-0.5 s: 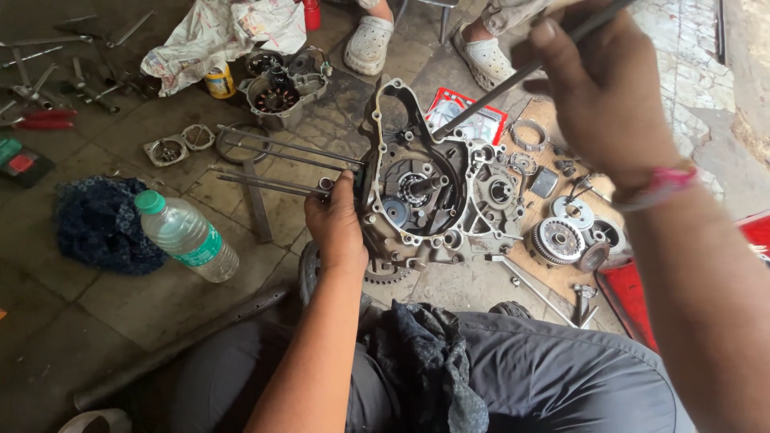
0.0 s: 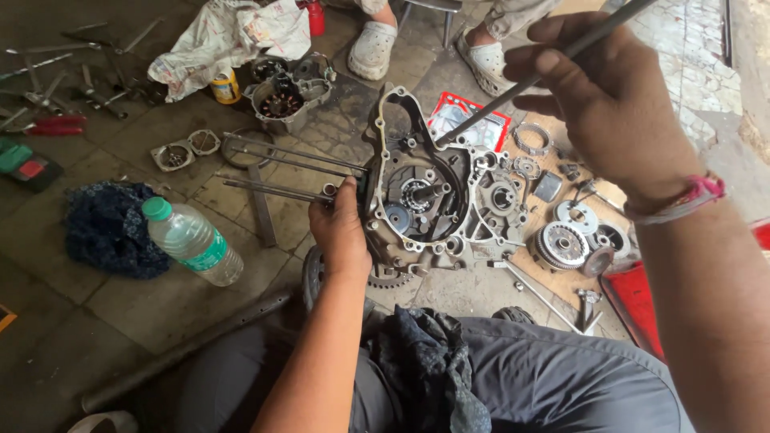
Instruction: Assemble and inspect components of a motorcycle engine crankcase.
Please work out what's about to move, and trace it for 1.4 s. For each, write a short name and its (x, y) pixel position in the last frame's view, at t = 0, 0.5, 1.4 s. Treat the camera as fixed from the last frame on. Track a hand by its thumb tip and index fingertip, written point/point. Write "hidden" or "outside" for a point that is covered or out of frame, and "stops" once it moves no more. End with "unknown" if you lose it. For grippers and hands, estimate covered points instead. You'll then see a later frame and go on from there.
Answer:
long T-handle socket wrench: (543, 72) (517, 78) (543, 62)
right hand: (545, 46)/(545, 38) (525, 55)/(526, 44) (537, 58)/(534, 41)

